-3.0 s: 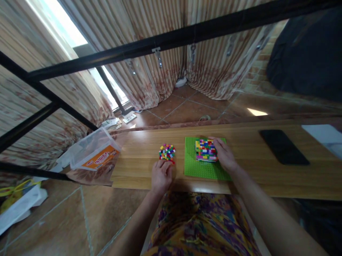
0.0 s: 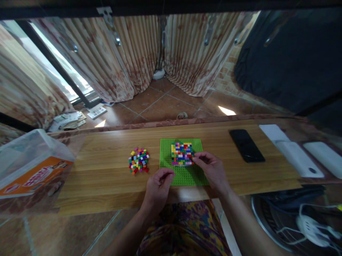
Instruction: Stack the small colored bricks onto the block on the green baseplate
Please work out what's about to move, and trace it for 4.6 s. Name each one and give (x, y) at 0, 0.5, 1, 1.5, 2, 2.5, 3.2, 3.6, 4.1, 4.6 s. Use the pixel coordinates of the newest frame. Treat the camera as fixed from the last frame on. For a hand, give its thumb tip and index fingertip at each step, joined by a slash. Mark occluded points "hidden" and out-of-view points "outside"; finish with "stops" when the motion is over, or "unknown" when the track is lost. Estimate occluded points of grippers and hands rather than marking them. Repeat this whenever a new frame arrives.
small red brick: (174, 174) (175, 171) (182, 163) hidden hidden hidden hidden hidden hidden hidden
small red brick: (146, 170) (146, 170) (146, 170) (146, 170) (146, 170) (146, 170) (146, 170) (146, 170) (147, 168) (168, 166)
left hand: (173, 176)/(175, 174) (174, 173)/(175, 173) (181, 163)/(183, 163) (191, 159)/(193, 160) (190, 157)/(191, 160) (189, 159)/(191, 161) (178, 163)/(182, 161) (140, 173)/(145, 170) (147, 170)/(150, 169) (167, 168)/(170, 166)
right hand: (192, 158)/(195, 156) (192, 158)/(194, 156) (196, 157)/(195, 157) (198, 156)/(195, 159) (196, 156)/(194, 158) (190, 155)/(192, 156) (194, 148)/(191, 149) (189, 151)/(189, 149) (197, 152)/(194, 153) (196, 153)/(193, 153)

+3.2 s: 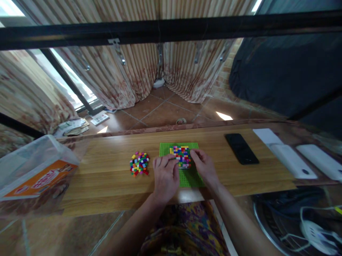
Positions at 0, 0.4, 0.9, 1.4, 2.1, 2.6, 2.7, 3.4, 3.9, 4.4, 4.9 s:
small red brick: (146, 172) (146, 172) (148, 170) (167, 167) hidden hidden hidden hidden hidden hidden hidden
left hand: (176, 164)/(180, 162) (141, 174)/(146, 171) (147, 172)/(150, 171) (166, 169)/(169, 167) (187, 161)/(186, 163) (186, 160)/(186, 161) (185, 161)/(187, 161) (184, 162)/(188, 161) (171, 168)/(175, 166) (142, 174)/(143, 172) (144, 172)/(146, 172)
right hand: (191, 151)/(189, 152) (187, 154)/(188, 152) (195, 154)/(192, 156) (194, 156)/(191, 155) (195, 157)/(191, 155) (194, 157)/(191, 156) (194, 157)/(191, 155) (186, 156)/(188, 151) (186, 157)/(187, 153) (194, 157)/(190, 155) (195, 157)/(190, 155)

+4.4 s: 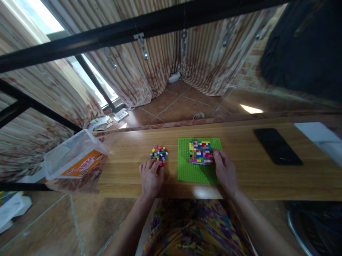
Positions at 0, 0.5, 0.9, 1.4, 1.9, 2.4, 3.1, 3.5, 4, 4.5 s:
small red brick: (163, 164) (164, 163) (164, 163) (166, 161) (185, 162) hidden hidden hidden hidden hidden
left hand: (161, 167)/(162, 165) (163, 165)/(164, 165) (163, 165)/(165, 164) (165, 163)/(165, 162) (183, 161)/(185, 163) (206, 156)/(207, 154) (202, 155)/(206, 150) (205, 154)/(209, 146) (203, 156)/(205, 146) (200, 158)/(205, 147)
right hand: (216, 152)/(211, 150) (216, 153)/(210, 151) (217, 153)/(210, 152) (216, 153)/(210, 152) (216, 154)/(210, 152) (215, 154)/(209, 151) (213, 155)/(208, 151) (213, 155)/(208, 152) (207, 152)/(208, 148) (209, 152)/(209, 145)

